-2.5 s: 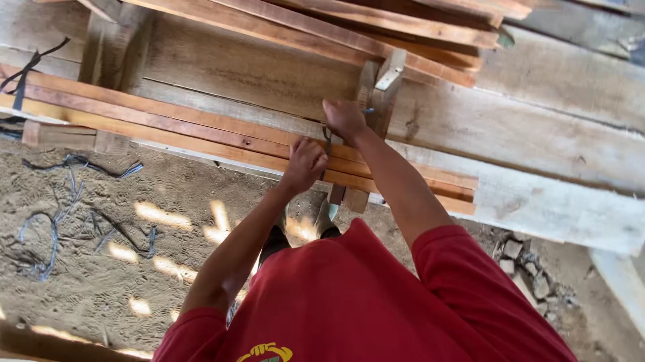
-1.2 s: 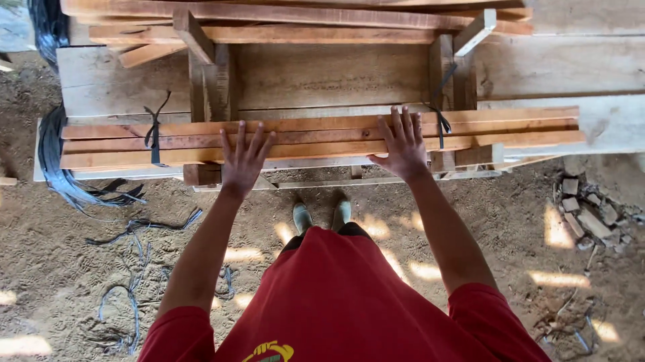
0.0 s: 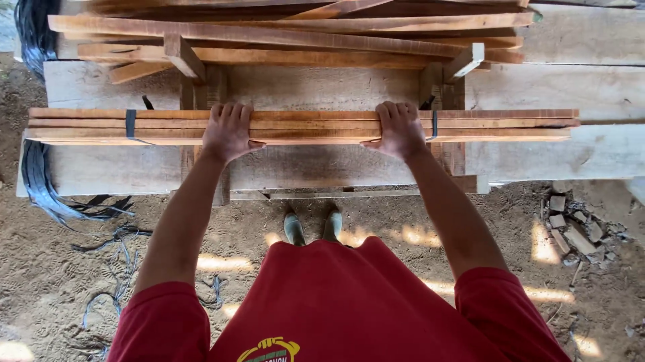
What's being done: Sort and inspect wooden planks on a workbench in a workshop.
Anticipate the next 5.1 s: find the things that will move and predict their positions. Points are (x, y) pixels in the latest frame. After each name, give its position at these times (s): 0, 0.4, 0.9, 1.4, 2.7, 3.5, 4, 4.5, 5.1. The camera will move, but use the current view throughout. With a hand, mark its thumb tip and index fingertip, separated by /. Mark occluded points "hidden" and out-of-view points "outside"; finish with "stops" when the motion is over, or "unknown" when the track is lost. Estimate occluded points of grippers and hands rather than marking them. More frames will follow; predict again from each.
tied bundle of wooden planks: (307, 126) (312, 135) (311, 142) (312, 125) (309, 138) (305, 116) (304, 119) (308, 41) (425, 35)
left hand: (266, 144)/(248, 109) (260, 152)/(251, 117) (258, 157)/(258, 114) (243, 140)/(249, 108) (233, 142)/(237, 119) (259, 134)/(253, 143) (254, 122)/(260, 128) (234, 48)/(241, 32) outside
right hand: (366, 144)/(377, 109) (368, 154)/(379, 122) (367, 154)/(373, 111) (380, 143)/(378, 108) (394, 145)/(396, 123) (373, 105)/(384, 102) (307, 102)/(338, 117) (348, 34)/(385, 28) (446, 63)/(525, 23)

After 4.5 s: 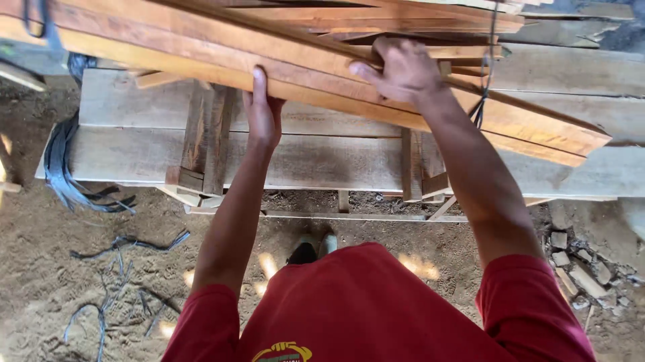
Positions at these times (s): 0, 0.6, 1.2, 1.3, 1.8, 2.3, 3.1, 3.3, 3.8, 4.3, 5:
tied bundle of wooden planks: (317, 72) (417, 67) (573, 107) (588, 114) outside outside outside outside outside outside outside
left hand: (256, 76)/(261, 65) (332, 38)/(356, 16) (556, 62)/(531, 53) (581, 68)/(550, 61) outside outside/(632, 102) outside/(636, 128) outside outside (615, 194)/(609, 156) (616, 148)/(607, 133)
right hand: (351, 67)/(384, 63) (433, 90)/(499, 60) (604, 136)/(600, 164) (623, 142)/(611, 168) outside outside outside (624, 195)/outside (638, 186)/outside (629, 188)/outside outside

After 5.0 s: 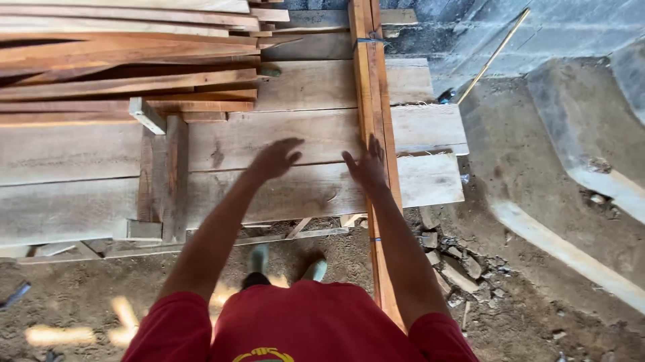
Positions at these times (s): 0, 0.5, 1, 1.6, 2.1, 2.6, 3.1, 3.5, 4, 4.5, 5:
left hand: (300, 153)/(302, 141) (166, 150)/(173, 134) (67, 133)/(67, 116) (28, 136)/(39, 123) (21, 126)/(33, 114) (35, 131)/(37, 109) (13, 97)/(16, 73) outside outside (1, 40)/outside (3, 40)/outside
right hand: (340, 153)/(357, 137) (236, 126)/(244, 105) (136, 116)/(139, 94) (106, 109)/(113, 92) (98, 109)/(108, 99) (128, 116)/(134, 90) (129, 90)/(135, 65) (116, 26)/outside (105, 27)/outside (107, 28)/outside (104, 25)/outside

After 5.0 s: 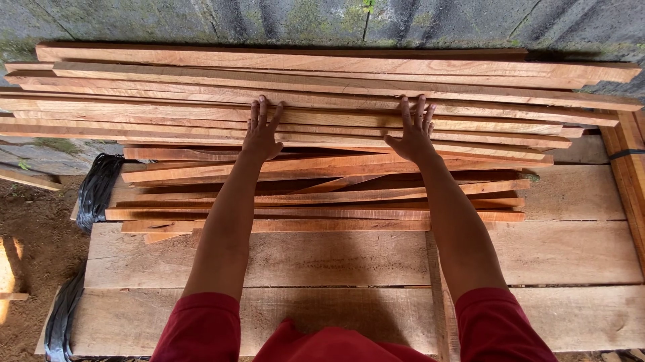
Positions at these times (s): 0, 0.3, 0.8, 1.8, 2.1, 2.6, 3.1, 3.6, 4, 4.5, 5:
short wooden plank with a dark knot: (307, 225) (307, 225) (307, 225) (316, 199) (309, 197) (323, 246) (330, 246) (327, 236) (323, 236) (322, 259) (319, 317)
left hand: (281, 144)/(280, 103) (280, 145)/(279, 104) (273, 147)/(277, 112) (265, 196)/(270, 189) (258, 193)/(265, 178) (274, 243)/(280, 232) (297, 246)/(292, 223) (298, 231)/(288, 214) (295, 229)/(285, 213) (288, 253)/(276, 244) (285, 304)/(273, 294)
right hand: (385, 138)/(404, 97) (384, 140)/(402, 97) (404, 135)/(411, 107) (389, 204)/(390, 198) (403, 188)/(403, 185) (390, 242)/(397, 230) (387, 235)/(394, 225) (384, 226)/(394, 216) (381, 226)/(390, 211) (382, 250)/(392, 244) (379, 299)/(392, 295)

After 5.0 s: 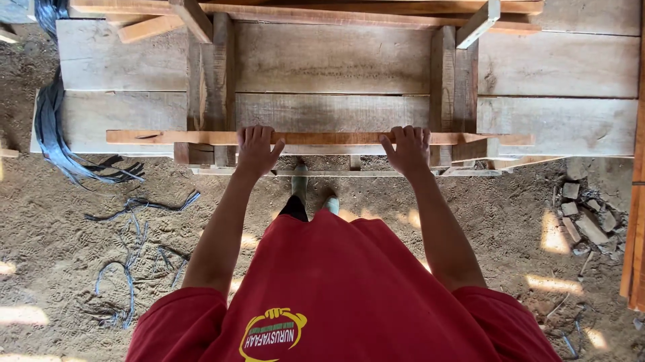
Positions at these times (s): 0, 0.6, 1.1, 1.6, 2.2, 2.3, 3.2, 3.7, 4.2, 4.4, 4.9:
long reddish wooden plank: (307, 13) (307, 13) (307, 13) (307, 13) (307, 13) (307, 13) (314, 3) outside (308, 36) (313, 88) (310, 139)
left hand: (284, 142)/(271, 134) (317, 142)/(312, 137) (256, 124)/(243, 133) (253, 121)/(243, 132) (251, 81)/(251, 82) (251, 59)/(251, 53) (255, 29)/(252, 26) outside (250, 53)/(225, 32) (251, 99)/(226, 79) (262, 145)/(242, 129)
right hand: (380, 138)/(394, 137) (359, 147)/(363, 134) (409, 126)/(421, 137) (408, 123)/(417, 132) (397, 71)/(406, 71) (398, 56)/(403, 43) (402, 37)/(403, 37) outside (428, 58)/(431, 39) (418, 96)/(421, 78) (394, 146)/(397, 129)

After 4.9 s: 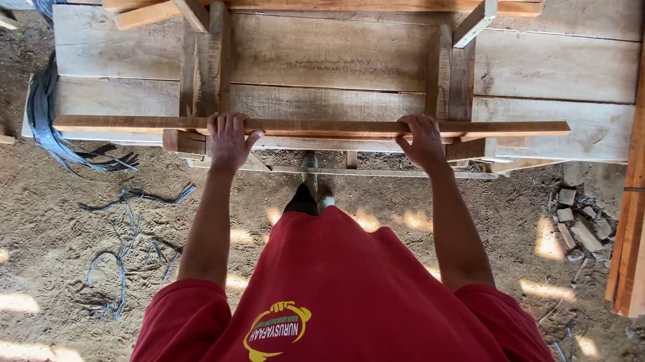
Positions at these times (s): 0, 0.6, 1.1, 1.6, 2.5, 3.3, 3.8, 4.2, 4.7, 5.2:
left hand: (265, 134)/(245, 118) (258, 139)/(249, 118) (251, 129)/(243, 111) (260, 133)/(256, 111) (308, 135)/(310, 119) (266, 118)/(252, 118) (252, 111)/(246, 119) (249, 105)/(242, 110) (245, 98)/(235, 102) outside
right hand: (397, 139)/(400, 122) (396, 143)/(399, 126) (400, 134)/(407, 121) (401, 139)/(401, 116) (362, 137)/(360, 121) (395, 121)/(408, 124) (403, 111)/(409, 122) (389, 111)/(397, 115) (390, 98)/(400, 105) outside

